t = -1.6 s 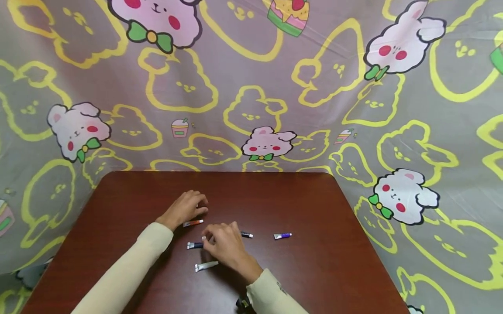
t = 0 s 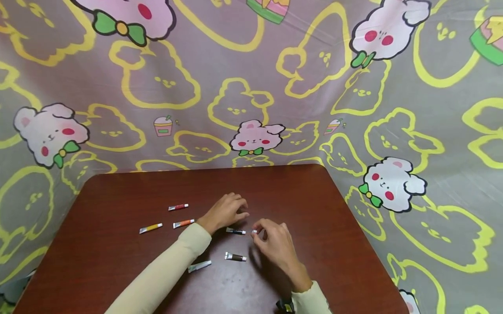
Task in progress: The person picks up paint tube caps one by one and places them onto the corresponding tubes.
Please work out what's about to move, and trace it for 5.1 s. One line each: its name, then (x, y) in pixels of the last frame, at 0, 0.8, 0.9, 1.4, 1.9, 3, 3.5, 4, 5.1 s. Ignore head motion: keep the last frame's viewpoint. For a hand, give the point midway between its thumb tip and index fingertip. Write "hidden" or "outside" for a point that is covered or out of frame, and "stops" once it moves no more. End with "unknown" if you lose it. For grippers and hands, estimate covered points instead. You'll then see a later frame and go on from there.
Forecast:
small white tube cap: (255, 232) (278, 231) (281, 232) (289, 232) (293, 231) (293, 227) (286, 226) (279, 231) (273, 233)
left hand: (246, 213) (266, 215) (268, 216) (277, 227) (279, 232) (269, 230) (266, 231) stops
right hand: (253, 234) (277, 234) (280, 234) (288, 234) (292, 233) (292, 228) (285, 227) (278, 232) (271, 235)

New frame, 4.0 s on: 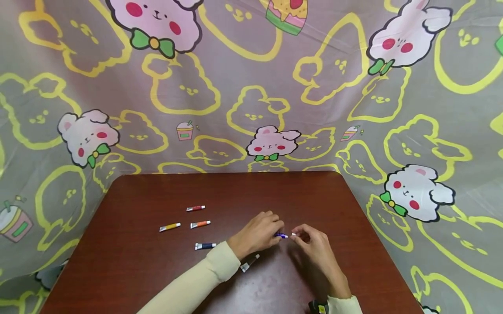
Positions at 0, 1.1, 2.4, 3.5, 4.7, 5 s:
left hand: (280, 236) (280, 237) (282, 235) (284, 238) (289, 237) (291, 236)

